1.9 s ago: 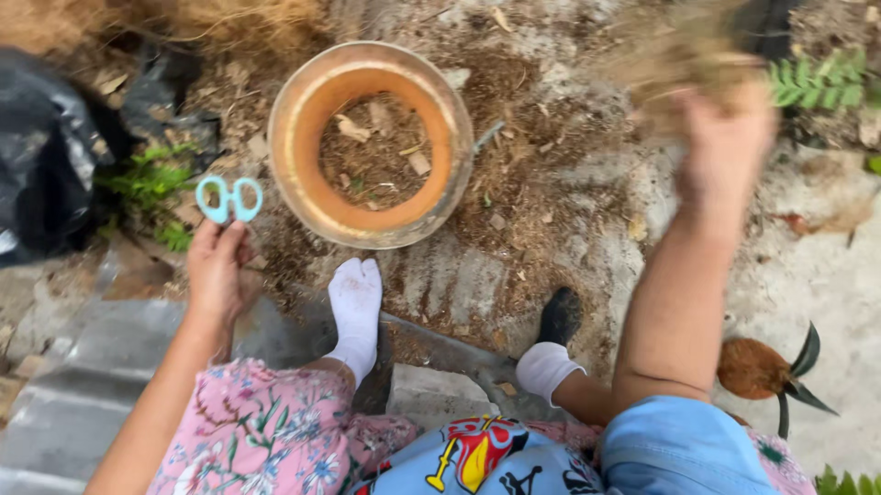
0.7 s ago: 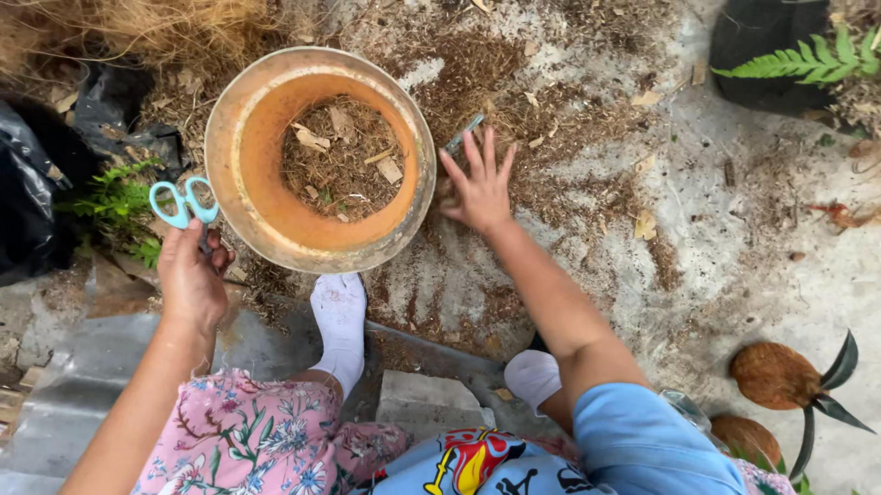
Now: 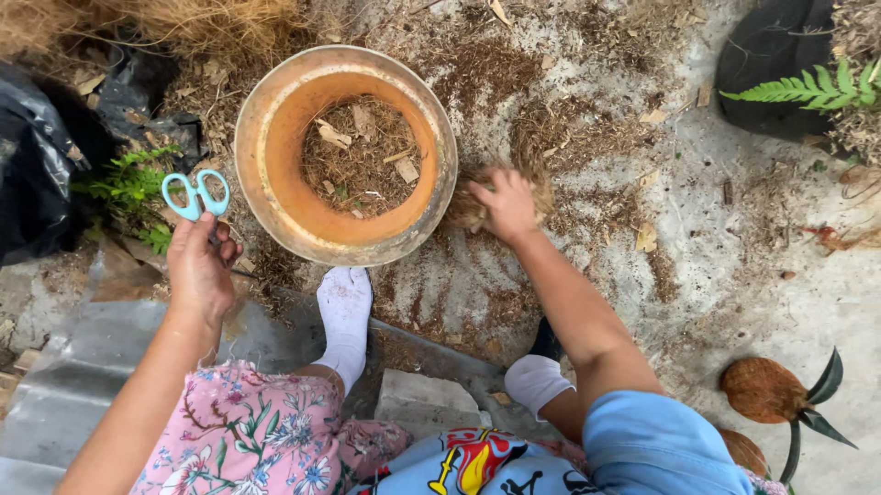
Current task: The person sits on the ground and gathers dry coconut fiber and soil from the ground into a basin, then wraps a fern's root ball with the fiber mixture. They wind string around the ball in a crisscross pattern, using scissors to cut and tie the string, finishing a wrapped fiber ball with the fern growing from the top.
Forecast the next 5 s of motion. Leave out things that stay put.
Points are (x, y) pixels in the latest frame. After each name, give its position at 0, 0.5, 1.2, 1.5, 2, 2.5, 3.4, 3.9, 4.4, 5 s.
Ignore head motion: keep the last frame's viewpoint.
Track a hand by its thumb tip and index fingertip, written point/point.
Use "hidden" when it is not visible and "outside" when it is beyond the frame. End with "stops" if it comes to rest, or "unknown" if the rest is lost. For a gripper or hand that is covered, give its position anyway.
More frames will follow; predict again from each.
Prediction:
light blue scissors: (198, 206) (197, 209) (175, 217) (175, 210) (170, 214) (161, 215) (160, 217) (154, 215) (164, 215) (149, 223)
clump of coconut fiber and soil: (496, 197) (373, 169) (339, 155) stops
left hand: (209, 214)/(213, 208) (209, 218)/(210, 211) (184, 225)/(187, 222) (183, 222)/(186, 216) (177, 225)/(180, 224) (167, 227)/(172, 225) (169, 227)/(173, 222) (162, 224)/(166, 219) (172, 224)/(174, 222) (156, 231)/(160, 230)
right hand: (472, 208)/(464, 177) (375, 163)/(359, 139) (458, 147)/(486, 90) (447, 223)/(449, 176) (421, 252)/(446, 189) (408, 208)/(407, 158) (453, 223)/(452, 208) (695, 310)/(708, 325) (574, 160)/(606, 139) (460, 204)/(450, 169)

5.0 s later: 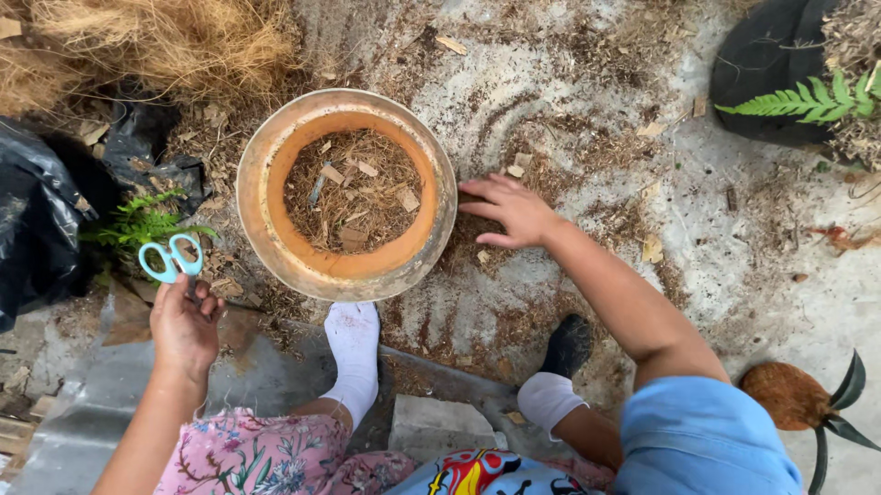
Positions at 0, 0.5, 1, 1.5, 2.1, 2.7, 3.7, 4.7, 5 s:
light blue scissors: (176, 268) (188, 264) (192, 268) (192, 270) (231, 220) (133, 258) (210, 253) (133, 280) (126, 283)
orange plastic basin: (347, 194) (347, 194) (347, 194) (347, 194) (347, 189) (237, 190) (312, 229) (255, 219) (242, 214)
clump of coconut fiber and soil: (352, 191) (352, 191) (352, 191) (352, 191) (352, 192) (268, 192) (321, 223) (277, 211) (269, 209)
left hand: (182, 276)/(186, 274) (195, 273)/(200, 274) (200, 275)/(205, 273) (199, 279)/(204, 278) (279, 247)/(271, 223) (192, 281)/(193, 247) (255, 288)/(251, 249) (199, 308)/(193, 273) (194, 309)/(190, 275)
right hand: (475, 230)/(462, 196) (436, 279)/(431, 230) (460, 204)/(467, 187) (498, 145)/(506, 117) (448, 248)/(454, 183) (394, 247)/(386, 187) (367, 227)/(358, 210) (624, 33)/outside (480, 125)/(494, 65)

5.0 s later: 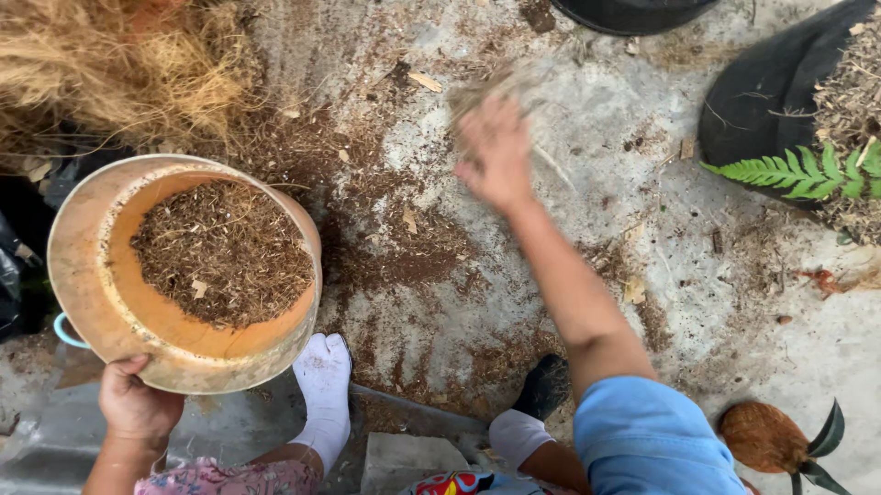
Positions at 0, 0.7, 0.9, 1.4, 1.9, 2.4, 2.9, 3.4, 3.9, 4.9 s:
light blue scissors: (67, 331) (69, 344) (69, 349) (87, 348) (96, 342) (118, 329) (31, 356) (4, 366) (83, 330) (97, 294)
orange plastic basin: (186, 272) (170, 276) (162, 280) (163, 279) (173, 276) (199, 282) (102, 279) (56, 280) (149, 259) (167, 231)
clump of coconut fiber and soil: (223, 253) (203, 257) (195, 262) (195, 271) (194, 270) (197, 286) (137, 269) (97, 265) (168, 261) (174, 225)
left hand: (145, 356)/(143, 315) (143, 363)/(143, 327) (141, 366)/(142, 330) (155, 362)/(158, 324) (158, 356)/(161, 320) (173, 355)/(162, 313) (104, 369)/(117, 326) (79, 372)/(83, 327) (151, 345)/(140, 305) (164, 308)/(141, 274)
right hand: (452, 164)/(466, 102) (330, 137)/(326, 77) (334, 259)/(306, 222) (394, 327)/(366, 274) (373, 204)/(371, 203) (236, 302)/(194, 283) (325, 275)/(309, 211) (345, 325)/(315, 300) (288, 247)/(299, 243) (314, 326)/(306, 262)

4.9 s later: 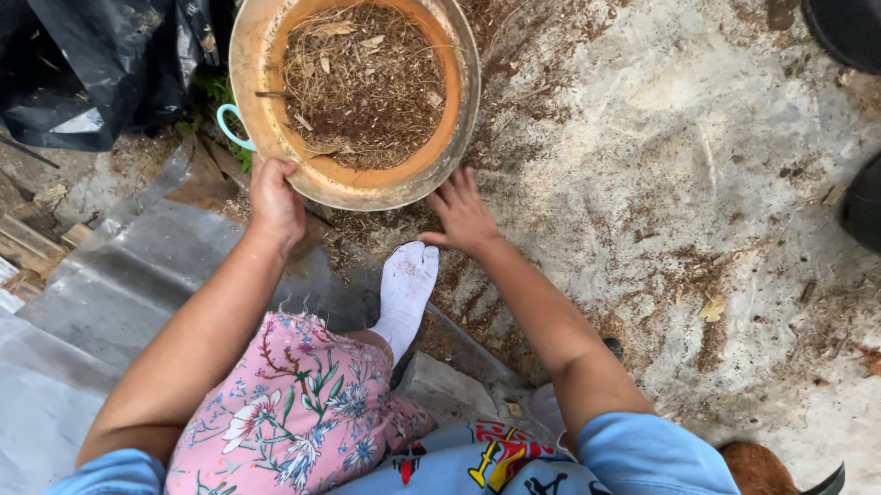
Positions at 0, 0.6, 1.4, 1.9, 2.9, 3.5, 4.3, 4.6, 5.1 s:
light blue scissors: (234, 128) (237, 131) (229, 197) (247, 198) (244, 192) (254, 202) stops
flat tan husk chip: (713, 307) (713, 307) (713, 307) (713, 307) (713, 307) (713, 307) (499, 156) (331, 52) (303, 50)
left hand: (289, 168)/(274, 125) (284, 154)/(279, 139) (220, 192)/(261, 206) (237, 190)/(271, 207) (225, 187)/(268, 203) (241, 197)/(282, 208) (250, 200)/(286, 209) (255, 196)/(291, 204) (250, 201)/(284, 209)
right hand: (412, 239)/(421, 176) (459, 212)/(470, 213) (649, 196)/(689, 184) (624, 223)/(644, 207) (471, 294)/(498, 252) (448, 244)/(494, 186) (475, 169)/(483, 173) (340, 141)/(341, 101) (490, 288)/(532, 238)

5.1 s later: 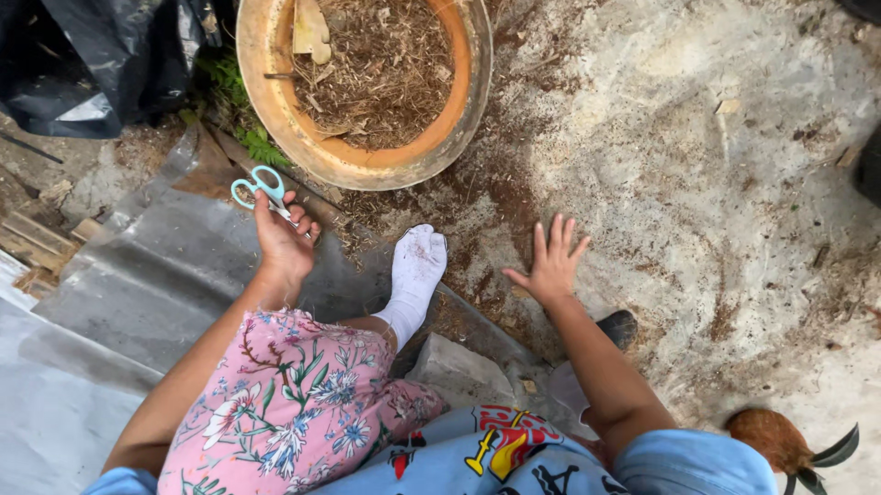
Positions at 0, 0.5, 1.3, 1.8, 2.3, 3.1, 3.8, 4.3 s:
light blue scissors: (266, 194) (266, 198) (329, 189) (431, 225) (372, 94) hidden hidden hidden
left hand: (256, 190)/(290, 197) (255, 190)/(291, 197) (321, 182)/(352, 200) (419, 235)/(423, 247) (354, 103)/(344, 88) (352, 154)/(331, 131) outside outside
right hand: (499, 269)/(539, 216) (425, 218)/(417, 177) (414, 92)/(420, 79) (482, 178)/(494, 111) (764, 480)/(782, 462) (642, 472)/(643, 492) outside (653, 360)/(714, 314)

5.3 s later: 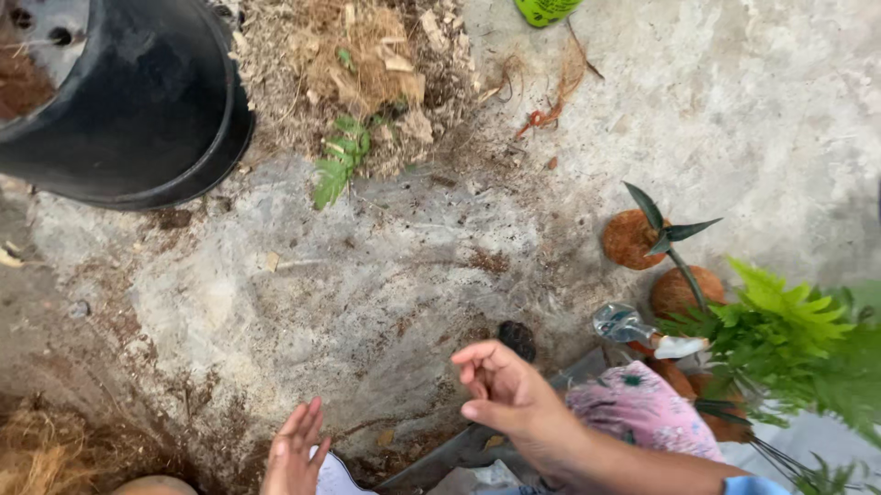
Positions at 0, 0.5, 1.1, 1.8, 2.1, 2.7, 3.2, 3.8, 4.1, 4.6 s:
left hand: (289, 427)/(307, 397) (413, 493)/(391, 460) outside (808, 255)/(711, 192) outside outside outside outside outside outside
right hand: (471, 415)/(460, 368) (430, 453)/(415, 406) outside outside outside outside outside outside outside outside

